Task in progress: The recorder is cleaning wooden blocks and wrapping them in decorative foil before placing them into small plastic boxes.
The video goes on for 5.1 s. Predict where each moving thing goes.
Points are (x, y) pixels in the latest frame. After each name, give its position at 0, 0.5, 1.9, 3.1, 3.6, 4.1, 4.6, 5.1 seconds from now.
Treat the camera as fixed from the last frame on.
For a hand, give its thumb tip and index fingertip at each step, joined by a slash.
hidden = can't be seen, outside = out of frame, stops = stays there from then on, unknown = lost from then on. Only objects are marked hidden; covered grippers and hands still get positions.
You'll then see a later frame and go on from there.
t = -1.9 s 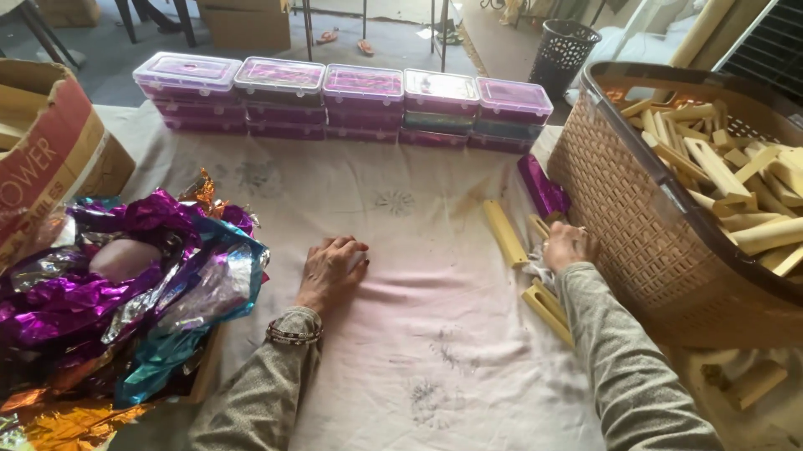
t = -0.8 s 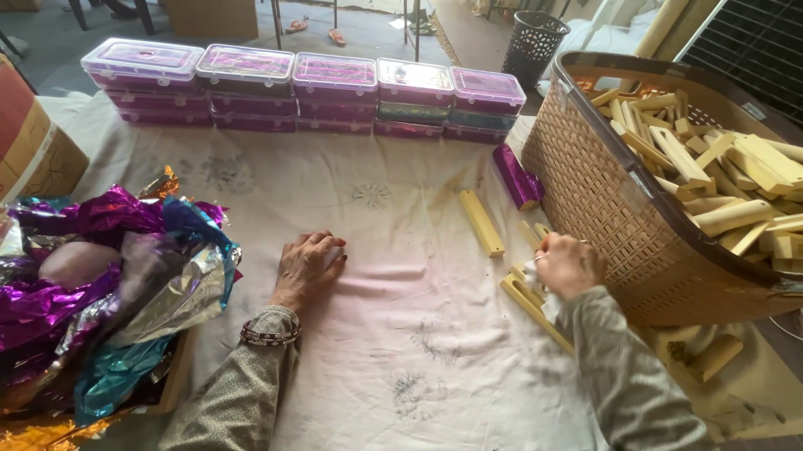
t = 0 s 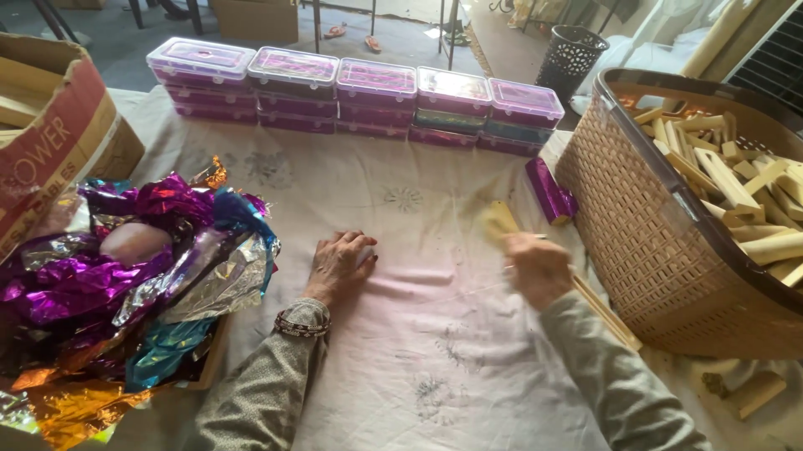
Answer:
white cleaning cloth: (499, 269) (426, 249) (463, 251) (410, 258) (422, 247) (462, 243) (448, 242) (417, 258)
grooved wooden block: (498, 229) (407, 264) (407, 249) (404, 256) (414, 264) stops
grooved wooden block: (506, 219) (401, 240) (358, 219) stops
left hand: (374, 257)/(373, 242) (388, 265)/(379, 241) (386, 267)/(378, 257) (400, 257)/(394, 240) (410, 271)/(403, 267) (412, 271)/(406, 254) (413, 276)/(402, 258) (406, 261)/(399, 262)
right hand: (511, 250)/(513, 245) (430, 232)/(435, 224) (461, 251)/(459, 244) (415, 275)/(412, 244) (433, 252)/(434, 238) (462, 234)/(470, 225) (450, 240)/(456, 233) (423, 260)/(421, 245)

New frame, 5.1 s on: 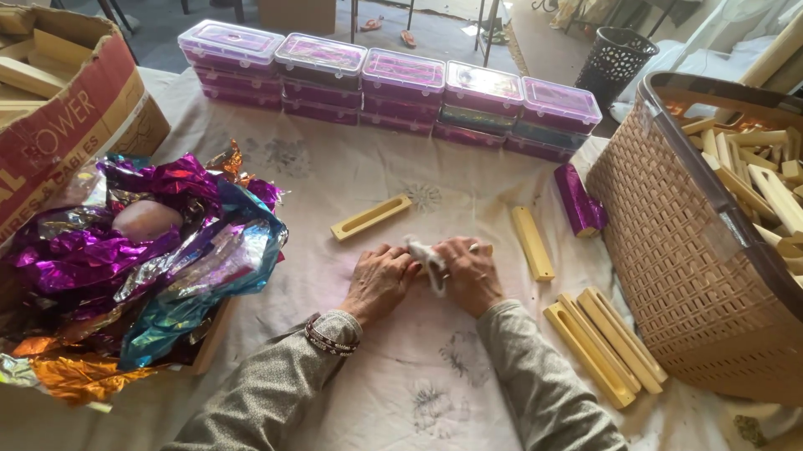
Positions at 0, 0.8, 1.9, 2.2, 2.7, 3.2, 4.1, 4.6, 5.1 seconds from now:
white cleaning cloth: (429, 262) (448, 251) (483, 244) (480, 243) (478, 245) (473, 242) (467, 245) (425, 253) (473, 243)
grooved wooden block: (430, 264) (425, 266) (439, 256) (437, 257) (343, 199) stops
grooved wooden block: (370, 217) (370, 217) (370, 217) (370, 217) (370, 217) (377, 219) (442, 276) (423, 267) (433, 262)
left hand: (417, 264)/(410, 265) (416, 265)/(419, 256) (417, 265)/(413, 255) (419, 268)/(409, 257) (330, 216)/(319, 210) (366, 242)/(355, 227) (426, 286)/(420, 272) (415, 267)/(413, 258) (421, 275)/(416, 263)
right hand: (435, 264)/(434, 248) (456, 251)/(456, 235) (487, 244)/(490, 234) (490, 245)/(493, 231) (491, 248)/(493, 232) (470, 255)/(482, 234) (475, 242)/(483, 243) (435, 263)/(431, 245) (477, 241)/(482, 232)

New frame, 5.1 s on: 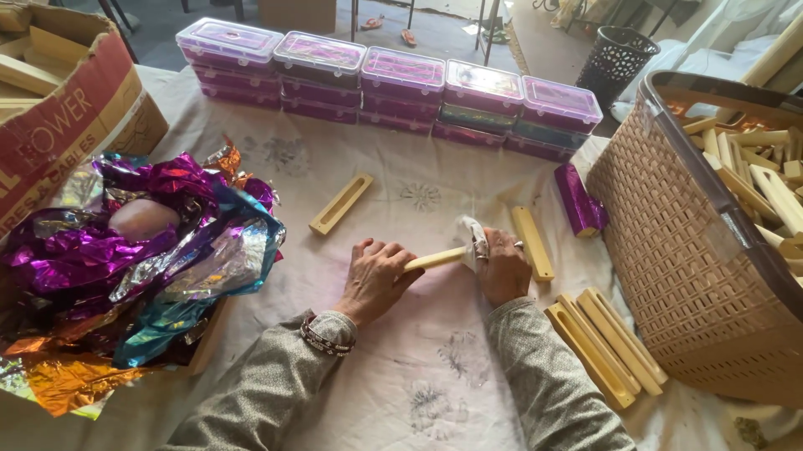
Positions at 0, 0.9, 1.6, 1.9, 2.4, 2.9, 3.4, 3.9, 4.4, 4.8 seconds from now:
white cleaning cloth: (473, 242) (416, 245) (420, 264) (472, 249) (432, 258) (424, 258) (472, 237) (473, 246) (430, 265) (467, 240)
grooved wooden block: (433, 261) (452, 259) (450, 264) (436, 264) (425, 267) (429, 273) (434, 279) (438, 275) (425, 277) (433, 267)
left hand: (420, 274)/(415, 261) (419, 283)/(413, 260) (412, 268)/(410, 258) (415, 265)/(412, 261) (416, 269)/(407, 259) (416, 269)/(409, 258) (411, 262)/(402, 262) (425, 300)/(414, 272) (421, 285)/(415, 265) (418, 274)/(409, 267)
right hand: (477, 240)/(482, 230) (431, 263)/(433, 242) (432, 271)/(428, 252) (484, 244)/(487, 240) (445, 263)/(442, 242) (442, 269)/(439, 244) (476, 242)/(487, 231) (482, 247)/(489, 236) (444, 267)/(444, 250) (474, 245)/(481, 238)

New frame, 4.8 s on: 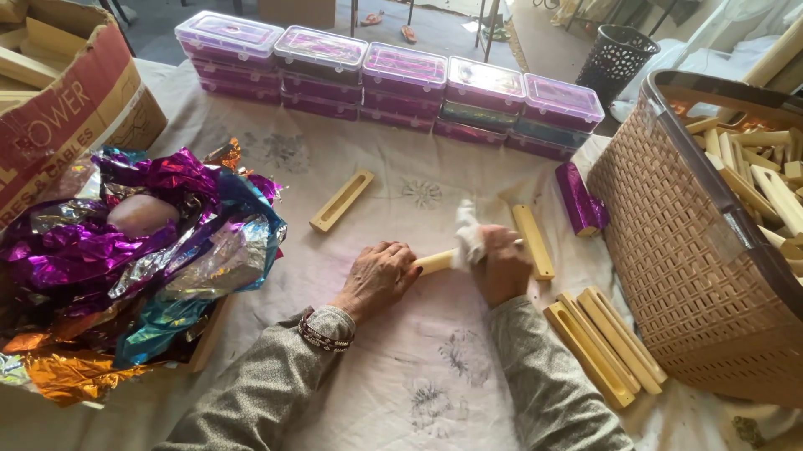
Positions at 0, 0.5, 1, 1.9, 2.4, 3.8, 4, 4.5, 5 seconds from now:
white cleaning cloth: (468, 236) (474, 242) (432, 256) (558, 212) (581, 243) stops
grooved wooden block: (341, 200) (341, 200) (341, 200) (394, 230) (425, 247) hidden hidden (427, 258) (420, 259)
grooved wooden block: (433, 263) (435, 260) (422, 261) (396, 222) (425, 258) (426, 256) (430, 262) (426, 271) (420, 273)
left hand: (418, 270)/(409, 263) (417, 277)/(407, 256) (415, 271)/(405, 246) (366, 232)/(366, 215) (405, 268)/(409, 246) (405, 263)/(411, 237) (410, 265)/(406, 245) (409, 256)/(409, 234) (299, 201)/(290, 178)
right hand: (474, 241)/(481, 234) (480, 244)/(488, 230) (444, 262)/(444, 240) (540, 227)/(562, 213) (450, 261)/(444, 237) (455, 263)/(450, 242) (460, 263)/(451, 249) (450, 267)/(448, 246) (449, 267)/(450, 250)

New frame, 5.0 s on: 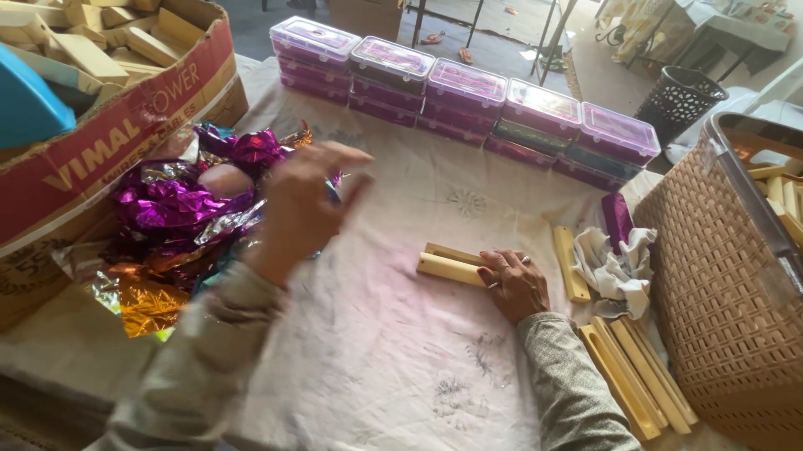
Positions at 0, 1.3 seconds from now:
left hand: (366, 181)/(361, 160) (252, 197)/(227, 166)
right hand: (481, 269)/(485, 253) (306, 251)/(293, 232)

